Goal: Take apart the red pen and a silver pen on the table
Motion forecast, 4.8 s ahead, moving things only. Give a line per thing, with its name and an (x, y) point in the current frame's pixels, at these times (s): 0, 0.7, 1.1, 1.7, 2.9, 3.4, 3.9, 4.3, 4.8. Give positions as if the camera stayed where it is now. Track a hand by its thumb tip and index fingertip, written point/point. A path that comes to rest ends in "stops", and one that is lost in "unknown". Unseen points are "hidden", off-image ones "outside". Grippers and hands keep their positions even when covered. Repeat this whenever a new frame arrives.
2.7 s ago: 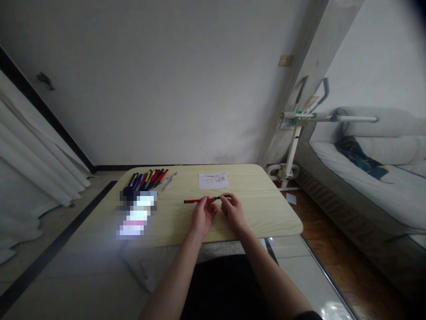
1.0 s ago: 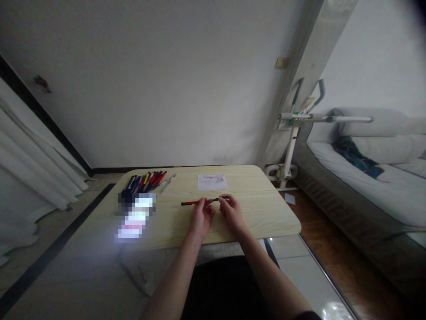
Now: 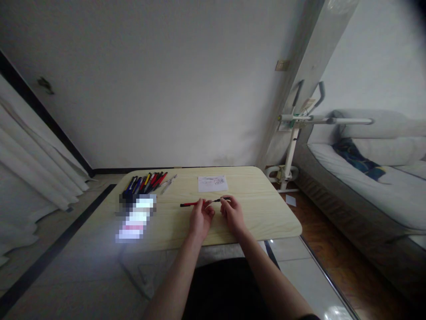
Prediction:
red pen barrel: (193, 204) (193, 204) (193, 204) (192, 204) (193, 203) (196, 204) (200, 203) (203, 203) (204, 204)
black pen grip section: (220, 200) (221, 200) (221, 200) (222, 201) (223, 201) (234, 196) (237, 197) stops
thin ink refill: hidden (211, 202) (211, 202) (211, 202) (212, 203) (213, 203) (218, 208) (222, 212) (221, 213)
left hand: (203, 199)/(205, 201) (201, 199)/(204, 201) (201, 200)/(204, 201) (201, 200)/(203, 202) (201, 199)/(204, 202) (201, 200)/(206, 202) (206, 200)/(212, 205) (211, 202)/(216, 208) (209, 202)/(214, 211)
right hand: (223, 199)/(222, 199) (224, 200)/(223, 199) (224, 200)/(223, 200) (224, 199)/(224, 200) (225, 199)/(225, 200) (234, 199)/(234, 198) (239, 200)/(237, 199) (238, 200)/(239, 202) (238, 200)/(240, 201)

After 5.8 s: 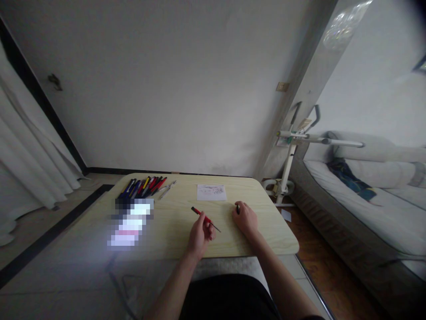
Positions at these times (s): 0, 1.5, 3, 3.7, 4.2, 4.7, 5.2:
thin ink refill: (216, 228) (217, 216) (221, 221) (221, 221) (222, 223) hidden hidden
left hand: (205, 213)/(207, 226) (207, 212)/(213, 219) (216, 219)/(220, 228) (216, 220)/(219, 228) (221, 223)/(221, 223) stops
right hand: (236, 210)/(236, 205) (223, 224)/(226, 220) (227, 224)/(227, 225) (226, 224)/(226, 224) (224, 226)/(224, 226) stops

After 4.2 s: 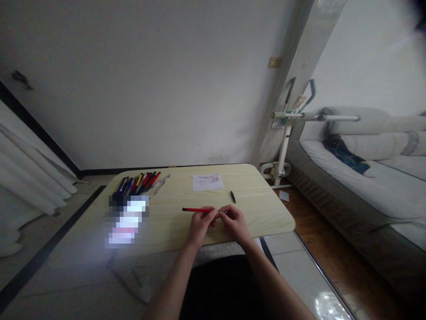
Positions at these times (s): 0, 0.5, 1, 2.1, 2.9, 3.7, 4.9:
red pen barrel: (196, 210) (195, 210) (195, 209) (195, 207) (192, 206) (187, 206) (189, 206)
thin ink refill: (217, 212) hidden hidden (215, 213) (212, 212) (207, 211) (210, 214)
left hand: (216, 212)/(217, 212) (215, 211)/(216, 211) (214, 211)/(215, 211) (214, 209)/(214, 211) (211, 207)/(212, 214) (203, 206)/(205, 214) (205, 206)/(207, 216)
right hand: (220, 214)/(220, 214) (221, 214)/(219, 214) (220, 214)/(218, 214) (219, 213)/(217, 215) (217, 215)/(217, 216) (228, 205)/(229, 205) (227, 197)/(228, 197)

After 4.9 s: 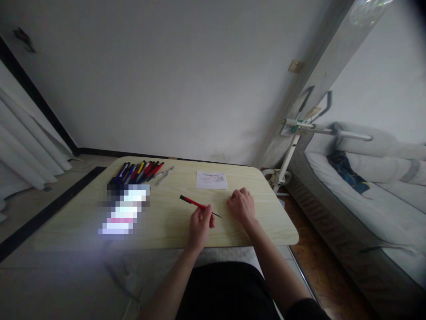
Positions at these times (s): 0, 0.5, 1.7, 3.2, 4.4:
left hand: (212, 206)/(212, 217) (212, 207)/(212, 217) (215, 207)/(215, 215) (204, 200)/(204, 194) (195, 199)/(184, 194)
right hand: (232, 199)/(233, 199) (233, 197)/(234, 194) (219, 219)/(219, 221) (218, 213)/(214, 214) (220, 212)/(216, 213)

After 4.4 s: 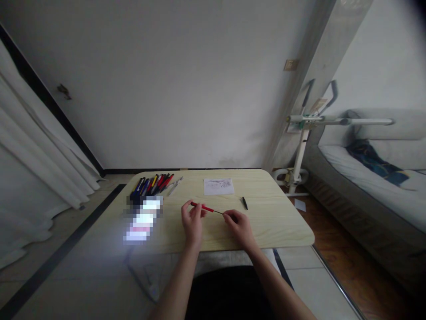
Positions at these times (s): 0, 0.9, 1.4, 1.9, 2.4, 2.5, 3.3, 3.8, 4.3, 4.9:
thin ink refill: (219, 212) (219, 215) (218, 216) (216, 213) (221, 218) (221, 218) (220, 221) (220, 221) (219, 221) (238, 204)
left hand: (201, 204)/(192, 201) (202, 208)/(192, 201) (201, 208)/(192, 202) (194, 206)/(184, 202) (194, 207)/(185, 202) (195, 207)/(186, 202) (207, 210)/(196, 201) (208, 211)/(197, 202) (203, 209)/(195, 202) (201, 208)/(193, 203)
right hand: (226, 216)/(223, 217) (225, 218)/(221, 219) (224, 219)/(221, 220) (224, 218)/(222, 219) (229, 223)/(225, 224) (228, 223)/(225, 224) (225, 224)/(221, 224) (225, 225)/(221, 225) (225, 226)/(221, 226) (245, 210)/(241, 208)

